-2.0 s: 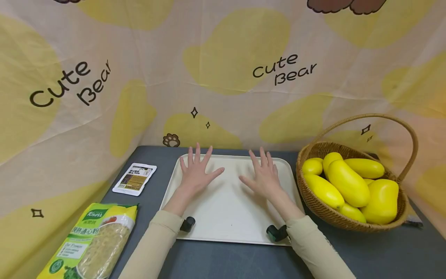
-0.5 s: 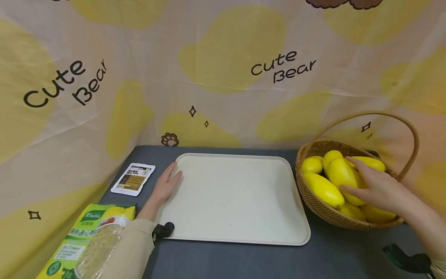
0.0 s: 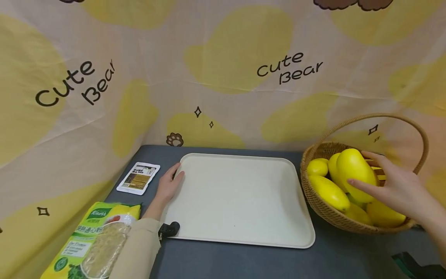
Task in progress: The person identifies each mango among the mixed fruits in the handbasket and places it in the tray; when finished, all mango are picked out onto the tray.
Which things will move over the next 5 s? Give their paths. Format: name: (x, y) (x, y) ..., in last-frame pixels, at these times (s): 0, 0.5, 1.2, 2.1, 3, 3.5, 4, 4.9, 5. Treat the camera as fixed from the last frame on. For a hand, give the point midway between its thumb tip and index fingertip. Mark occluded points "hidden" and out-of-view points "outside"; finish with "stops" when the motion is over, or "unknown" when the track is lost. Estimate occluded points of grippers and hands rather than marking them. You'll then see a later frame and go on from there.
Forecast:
yellow mango: (356, 175) (295, 180) (230, 184) (201, 168) (199, 169) stops
right hand: (354, 167) (296, 169) (229, 176) (202, 160) (200, 161) (213, 158) (226, 164) (309, 182) (320, 180)

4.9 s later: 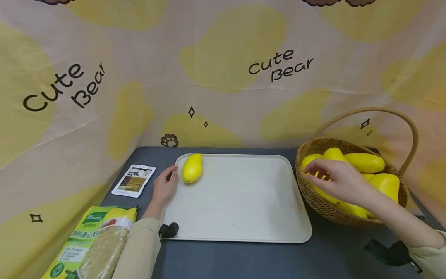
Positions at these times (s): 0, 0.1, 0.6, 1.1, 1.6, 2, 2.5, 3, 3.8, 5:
yellow mango: (322, 191) (322, 191) (323, 187) (327, 183) (315, 172) (270, 171) (239, 171) (233, 163) (223, 164) (218, 167)
right hand: (303, 178) (314, 176) (322, 182) (328, 175) (319, 167) (271, 168) (240, 171) (233, 162) (220, 165) (212, 171)

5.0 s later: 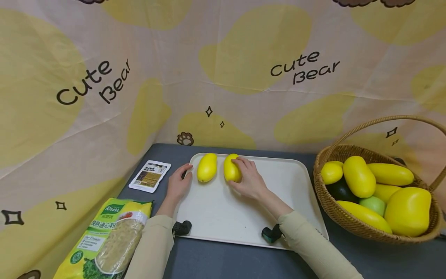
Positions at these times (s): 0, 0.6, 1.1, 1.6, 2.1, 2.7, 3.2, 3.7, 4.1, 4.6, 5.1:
yellow mango: (360, 177) (360, 177) (360, 177) (360, 177) (360, 177) (360, 177) (364, 177) (362, 176) (365, 176) (359, 182) (317, 189)
right hand: (228, 171) (226, 171) (229, 171) (229, 171) (243, 169) (323, 179) (358, 165) (355, 167) (357, 166) (355, 168) (311, 178)

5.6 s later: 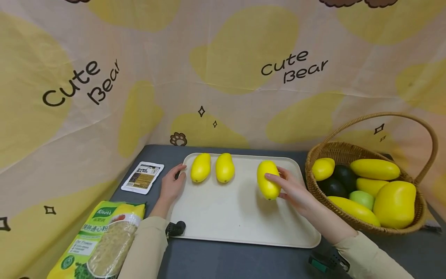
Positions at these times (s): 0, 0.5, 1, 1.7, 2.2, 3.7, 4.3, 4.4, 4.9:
yellow mango: (268, 180) (255, 171) (252, 169) stops
right hand: (268, 171) (256, 163) (252, 161) (248, 160) (248, 160) (259, 171) (331, 185) (355, 182) (387, 192)

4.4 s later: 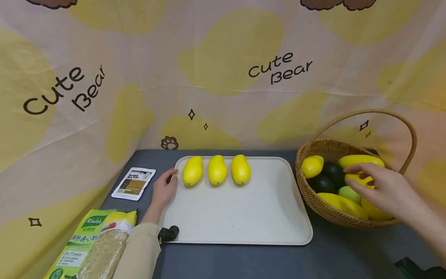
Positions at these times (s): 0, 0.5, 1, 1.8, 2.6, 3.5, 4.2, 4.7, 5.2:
plump yellow mango: (378, 203) (378, 198) (375, 194) (326, 177) (264, 177) (267, 169) stops
right hand: (342, 178) (373, 186) (371, 184) (331, 166) (264, 172) (269, 165) stops

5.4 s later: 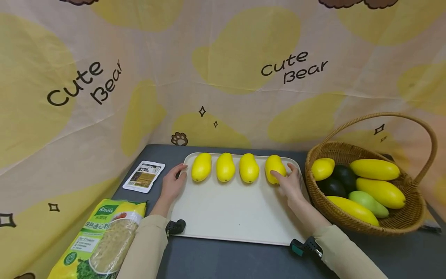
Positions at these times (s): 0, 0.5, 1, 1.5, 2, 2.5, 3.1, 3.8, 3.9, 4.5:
yellow mango: (375, 170) (375, 170) (375, 170) (375, 169) (374, 169) (374, 168) (365, 165) (271, 193) (258, 196) (211, 201)
right hand: (279, 168) (280, 181) (351, 162) (372, 160) unknown

